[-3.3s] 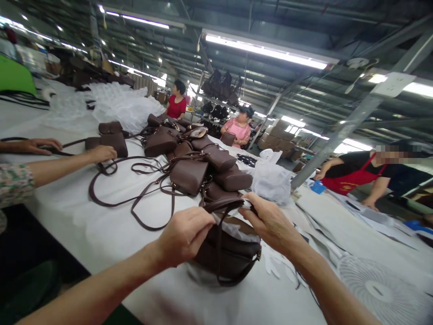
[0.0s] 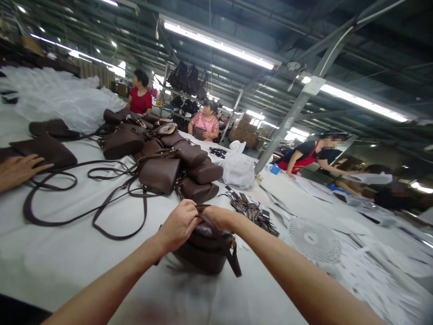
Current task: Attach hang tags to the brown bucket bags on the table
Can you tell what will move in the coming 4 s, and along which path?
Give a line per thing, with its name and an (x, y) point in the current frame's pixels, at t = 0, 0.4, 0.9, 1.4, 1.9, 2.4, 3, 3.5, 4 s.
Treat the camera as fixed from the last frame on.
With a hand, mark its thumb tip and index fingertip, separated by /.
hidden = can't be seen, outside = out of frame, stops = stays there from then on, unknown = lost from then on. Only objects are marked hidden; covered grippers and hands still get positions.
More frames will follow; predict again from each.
brown leather bucket bag: (203, 246) (204, 242) (205, 245) (206, 243) (203, 250) (201, 250) (203, 267) (219, 271) (223, 272)
left hand: (201, 217)/(199, 225) (193, 215)/(202, 210) (194, 210)/(202, 210) (194, 201)/(201, 195) (236, 260)/(238, 258) (230, 250)/(228, 252) (221, 232)/(221, 236) (217, 238)/(214, 241) (208, 230)/(205, 236)
right hand: (201, 214)/(205, 220) (209, 261)/(211, 232) (247, 207)/(247, 212) (243, 241)/(239, 235) (235, 234)/(238, 238) (237, 261)/(234, 245) (215, 251)/(220, 248) (232, 263)/(236, 264) (242, 268)/(243, 261)

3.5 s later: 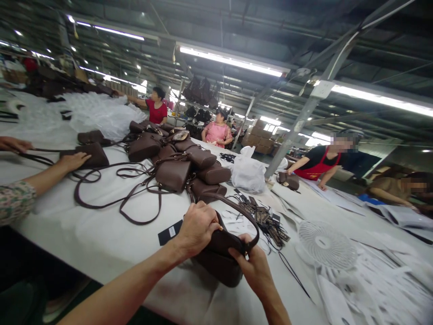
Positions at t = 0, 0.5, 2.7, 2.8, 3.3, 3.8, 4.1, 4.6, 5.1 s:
brown leather bucket bag: (220, 251) (224, 254) (224, 259) (228, 259) (226, 259) (228, 256) (223, 258) stops
left hand: (218, 223)/(216, 225) (211, 217)/(209, 221) (219, 250)/(226, 245) (220, 251)/(229, 248) (219, 250)/(234, 230) (229, 239)/(231, 242) (225, 249)/(228, 250) (233, 233)/(231, 231) (228, 242)/(227, 242)
right hand: (232, 247)/(236, 249) (242, 254)/(244, 250) unknown

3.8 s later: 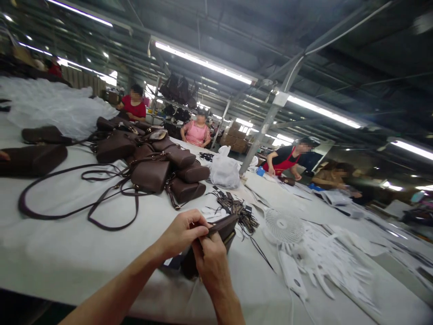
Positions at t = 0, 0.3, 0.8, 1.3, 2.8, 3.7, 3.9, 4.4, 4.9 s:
brown leather bucket bag: (206, 246) (202, 249) (202, 249) (204, 250) (205, 256) (208, 251) (207, 251) (203, 253) (210, 253)
left hand: (207, 230)/(208, 233) (203, 241)/(206, 241) (210, 225)/(208, 223) (206, 233)/(205, 234) (201, 234)/(204, 235) (212, 225)/(212, 225) (211, 230)/(208, 230) (204, 234)/(202, 235) (200, 239)/(202, 240)
right hand: (198, 237)/(194, 231) (204, 244)/(198, 233) (212, 236)/(205, 231) (219, 229)/(211, 230) (212, 222)/(208, 223) (212, 230)/(207, 232) (211, 231)/(208, 233) (210, 234)/(210, 241) (223, 238)/(226, 238)

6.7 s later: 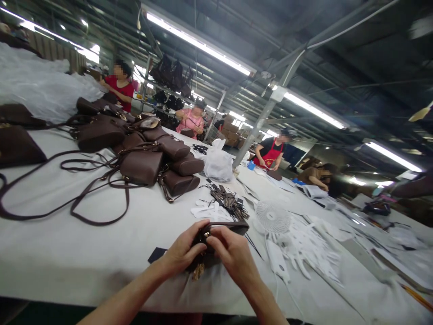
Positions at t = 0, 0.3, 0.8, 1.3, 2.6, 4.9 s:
brown leather bucket bag: (213, 244) (214, 243) (206, 234) (268, 187) stops
brown leather bucket bag: (187, 165) (187, 165) (187, 165) (187, 165) (184, 169) (178, 236)
left hand: (203, 245)/(207, 221) (206, 242)/(214, 228) (170, 254)/(181, 216) (158, 202)/(161, 201) (153, 202)/(157, 199) unknown
right hand: (214, 235)/(212, 236) (228, 243)/(226, 218) (241, 217)/(237, 221) (217, 193)/(214, 191) (189, 167)/(192, 171) (263, 219)/(260, 220)

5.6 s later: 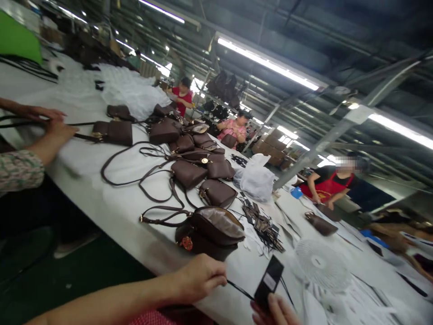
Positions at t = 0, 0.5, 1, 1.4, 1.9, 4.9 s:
black hang tag with string: (269, 282) (171, 300) (216, 238) hidden hidden hidden
left hand: (226, 286)/(224, 295) (191, 255)/(188, 262) (191, 236)/(194, 219) (195, 218)/(197, 211) (199, 214)/(204, 206) (198, 198)/(199, 204)

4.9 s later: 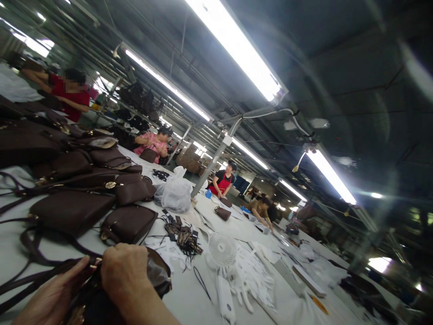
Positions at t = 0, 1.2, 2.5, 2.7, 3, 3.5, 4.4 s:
brown leather bucket bag: (125, 289) (116, 300) (130, 291) (123, 296) (130, 302) (132, 301) (119, 301)
left hand: (93, 249)/(95, 258) (94, 260)/(97, 260) (100, 270)/(93, 268) (105, 269)/(99, 272) (96, 280)/(106, 269) (102, 270)/(110, 269) (94, 263)/(95, 265)
right hand: (106, 260)/(109, 261) (104, 259)/(105, 262) (102, 267)/(106, 259) (105, 262)/(99, 256) (116, 254)/(109, 260) (117, 254)/(110, 253) (102, 261)/(96, 259)

